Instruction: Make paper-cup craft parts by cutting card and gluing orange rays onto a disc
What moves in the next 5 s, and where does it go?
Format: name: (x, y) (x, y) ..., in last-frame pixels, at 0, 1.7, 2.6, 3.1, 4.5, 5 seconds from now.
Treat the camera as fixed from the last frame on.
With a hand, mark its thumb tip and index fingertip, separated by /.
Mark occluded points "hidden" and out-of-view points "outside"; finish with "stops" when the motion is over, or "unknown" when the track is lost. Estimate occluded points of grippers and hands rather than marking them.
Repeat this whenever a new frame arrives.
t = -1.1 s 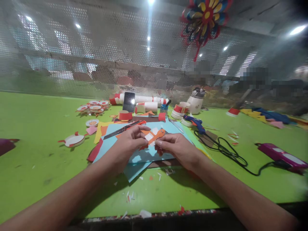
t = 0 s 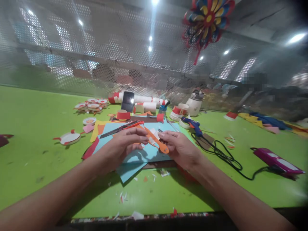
orange card cutout with round head and pointed tail: (157, 142) (137, 122) (134, 120) stops
scissors with red and yellow handles: (185, 169) (180, 138) (154, 142) (155, 143) (154, 143) (158, 140)
left hand: (149, 138)/(149, 135) (135, 119)/(132, 122) (133, 118)/(129, 120) stops
right hand: (158, 134)/(159, 140) (182, 150)/(173, 137) (157, 149)/(156, 153) (157, 150)/(156, 155) (158, 149)/(154, 154) (160, 147)/(160, 153)

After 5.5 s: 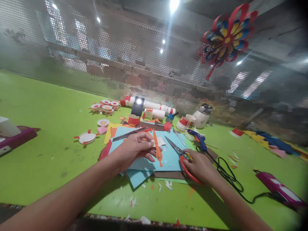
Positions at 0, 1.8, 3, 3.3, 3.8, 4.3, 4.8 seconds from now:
orange card cutout with round head and pointed tail: (157, 146) (169, 141) (168, 147) (168, 148) (158, 159) stops
white paper disc with red tabs: (87, 137) hidden (154, 154) (157, 156) (157, 161) stops
right hand: (185, 157)/(183, 151) (167, 144)/(167, 147) (168, 151)/(164, 149) (168, 151)/(165, 151) (164, 158)/(159, 159) (163, 160)/(161, 163) (162, 156)/(164, 157)

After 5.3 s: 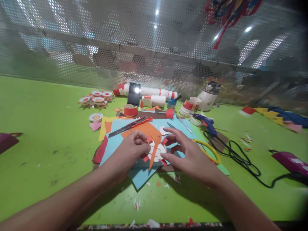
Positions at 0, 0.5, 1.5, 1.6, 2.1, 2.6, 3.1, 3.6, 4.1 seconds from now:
orange card cutout with round head and pointed tail: (154, 151) (157, 155) (153, 147) (153, 147) (154, 147) (151, 140) (154, 141) stops
white paper disc with red tabs: (157, 152) (160, 155) (155, 149) (155, 149) (155, 150) (153, 142) (154, 145) stops
left hand: (152, 149)/(147, 142) (154, 152)/(151, 145) (151, 147)/(146, 139) (151, 148)/(147, 140) (152, 151)/(149, 140) (149, 144)/(145, 136) (152, 145)/(147, 138) (151, 148)/(147, 138) (149, 148)/(147, 139)
right hand: (162, 155)/(162, 131) (161, 160)/(158, 132) (163, 147)/(161, 139) (163, 147)/(161, 139) (163, 147)/(162, 140) (155, 155)/(160, 166) (153, 156)/(158, 165) (153, 156)/(157, 165) (157, 152)/(165, 168)

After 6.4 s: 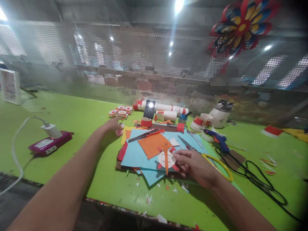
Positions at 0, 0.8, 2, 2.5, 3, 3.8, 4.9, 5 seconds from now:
orange card cutout with round head and pointed tail: (166, 158) (182, 141) (153, 131) (153, 132) (158, 140) (163, 147) (167, 150) (166, 150)
white paper disc with red tabs: (167, 158) (182, 145) (153, 132) (153, 134) (159, 140) (164, 148) (166, 151) (166, 151)
paper cup bottom with orange pattern: (121, 126) (163, 155) (160, 159) (161, 157) (181, 146) stops
left hand: (125, 127)/(123, 122) (168, 158)/(162, 149) (147, 133)/(149, 132) (148, 133)/(151, 134) (154, 140)/(157, 140) (162, 146)/(162, 149) (165, 149)/(165, 148) (164, 149)/(164, 147)
right hand: (173, 156)/(175, 162) (189, 144)/(189, 147) (169, 151)/(169, 152) (162, 164)/(157, 147) (183, 150)/(176, 136) (178, 155)/(176, 139) stops

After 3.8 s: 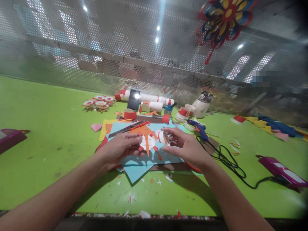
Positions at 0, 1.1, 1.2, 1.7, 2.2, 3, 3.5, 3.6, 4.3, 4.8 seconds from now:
right hand: (162, 149)/(160, 132) (160, 149)/(160, 130) (161, 149)/(160, 131) (165, 145)/(164, 128) (164, 145)/(163, 131) (154, 151)/(159, 133) (158, 149)/(159, 132) stops

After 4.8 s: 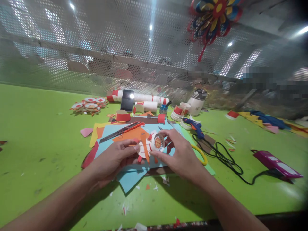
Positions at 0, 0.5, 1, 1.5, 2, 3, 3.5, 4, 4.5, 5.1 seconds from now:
orange card cutout with round head and pointed tail: (145, 146) (145, 147) (144, 147) hidden hidden hidden hidden hidden hidden (149, 160)
white paper disc with red tabs: (144, 149) (145, 149) (144, 148) (140, 150) (140, 151) (139, 151) (138, 151) (141, 149) (140, 149) (145, 151)
paper cup bottom with orange pattern: (158, 142) (160, 142) (157, 143) (150, 148) (150, 148) (150, 148) (149, 148) (149, 147) (148, 148) (145, 145)
left hand: (144, 147)/(143, 145) (144, 148)/(143, 145) (143, 147)/(143, 145) (145, 148)/(144, 145) (146, 149)/(145, 149) (145, 151)/(144, 152) (144, 152)/(144, 152) (145, 149)/(145, 146) stops
right hand: (152, 152)/(158, 137) (154, 150)/(154, 132) (155, 152)/(155, 133) (146, 155)/(148, 136) (147, 155)/(151, 140) (146, 157)/(150, 139) (143, 157)/(149, 140) (145, 157)/(149, 136) (142, 157)/(148, 136) (153, 139)/(154, 148)

